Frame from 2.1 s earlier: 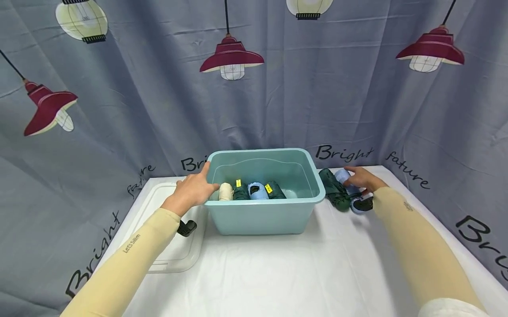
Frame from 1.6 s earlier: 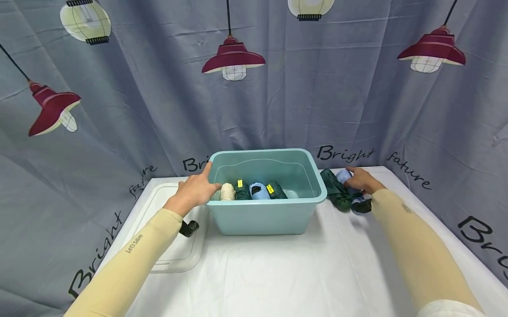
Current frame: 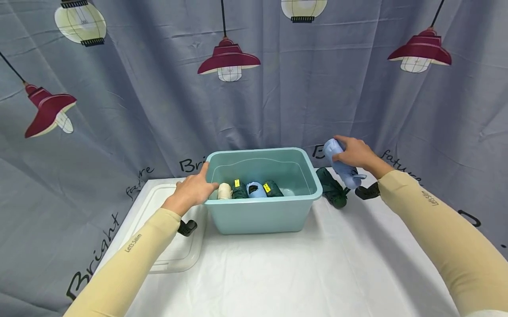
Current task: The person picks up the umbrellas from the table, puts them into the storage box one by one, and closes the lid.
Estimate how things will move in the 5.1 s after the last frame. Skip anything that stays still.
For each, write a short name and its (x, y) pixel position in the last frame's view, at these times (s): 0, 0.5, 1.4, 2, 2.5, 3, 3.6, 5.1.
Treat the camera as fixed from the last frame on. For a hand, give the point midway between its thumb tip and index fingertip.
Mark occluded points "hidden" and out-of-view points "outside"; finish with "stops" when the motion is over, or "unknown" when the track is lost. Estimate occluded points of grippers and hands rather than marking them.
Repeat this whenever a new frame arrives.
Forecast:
light blue folded umbrella: (342, 164) (317, 158) (292, 172) (289, 180) (288, 185) stops
right hand: (340, 148) (316, 140) (288, 156) (285, 171) (289, 181) (287, 187) (287, 182) (294, 152)

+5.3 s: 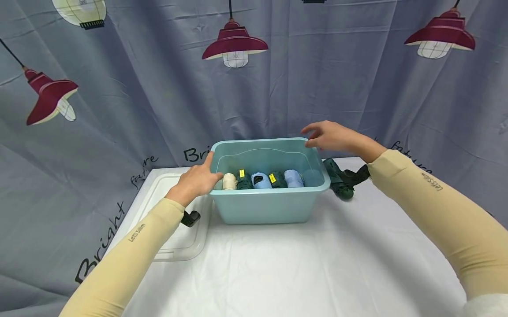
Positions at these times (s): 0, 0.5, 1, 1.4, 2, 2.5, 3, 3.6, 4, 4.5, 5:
dark green folded umbrella: (338, 180) (338, 180) (338, 180) (338, 180) (338, 180) (339, 180) (339, 180) (339, 181) (340, 180) (343, 171) (342, 163)
right hand: (308, 140) (326, 137) (337, 142) (340, 149) (339, 159) (337, 166) (339, 169) (340, 169) (343, 167) (343, 156) (342, 149)

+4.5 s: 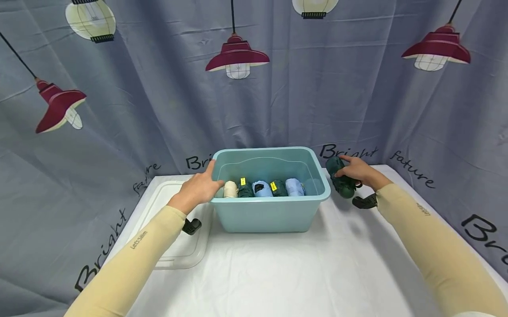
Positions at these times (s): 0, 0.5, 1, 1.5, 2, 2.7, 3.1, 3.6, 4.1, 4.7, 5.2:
dark green folded umbrella: (341, 177) (340, 170) (339, 164) (337, 157) (324, 156) (302, 162) (293, 165) (284, 174) (279, 182) (274, 183) (273, 183)
right hand: (344, 165) (342, 157) (340, 151) (336, 143) (322, 142) (299, 150) (290, 156) (280, 166) (280, 178) (276, 180) (279, 173)

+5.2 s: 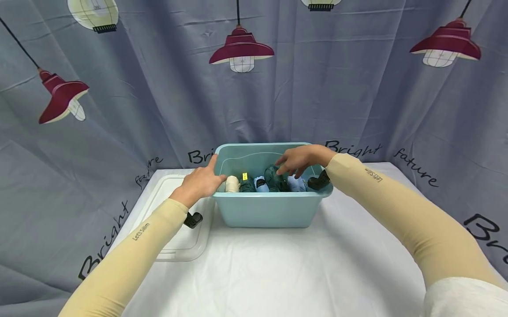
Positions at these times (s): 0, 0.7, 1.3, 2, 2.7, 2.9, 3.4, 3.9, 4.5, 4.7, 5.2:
white box lid with gray handle: (174, 216) (174, 216) (174, 216) (174, 216) (174, 216) (174, 216) (178, 210) (179, 209) (174, 199) (171, 186) (173, 155)
left hand: (227, 164) (226, 164) (226, 164) (226, 163) (194, 170) (189, 183) (187, 201) (184, 206) (180, 194) (177, 181) (179, 148)
right hand: (282, 169) (302, 157) (317, 155) (320, 157) stops

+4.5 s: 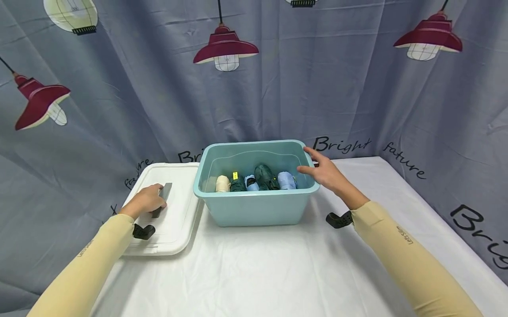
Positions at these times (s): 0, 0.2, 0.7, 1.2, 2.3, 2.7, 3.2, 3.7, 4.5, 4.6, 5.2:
white box lid with gray handle: (162, 201) (158, 188) (158, 156) (184, 142) (236, 156) (241, 157) (246, 160) (248, 161) (248, 162) (249, 161) (256, 160)
left hand: (169, 196) (166, 183) (165, 149) (192, 134) (243, 150) (249, 153) (255, 156) (257, 157) (235, 196) (233, 193) (226, 183)
right hand: (307, 156) (307, 157) (307, 156) (307, 156) (309, 153) (312, 150) (313, 148) (307, 152) (309, 153) (310, 154) (317, 160)

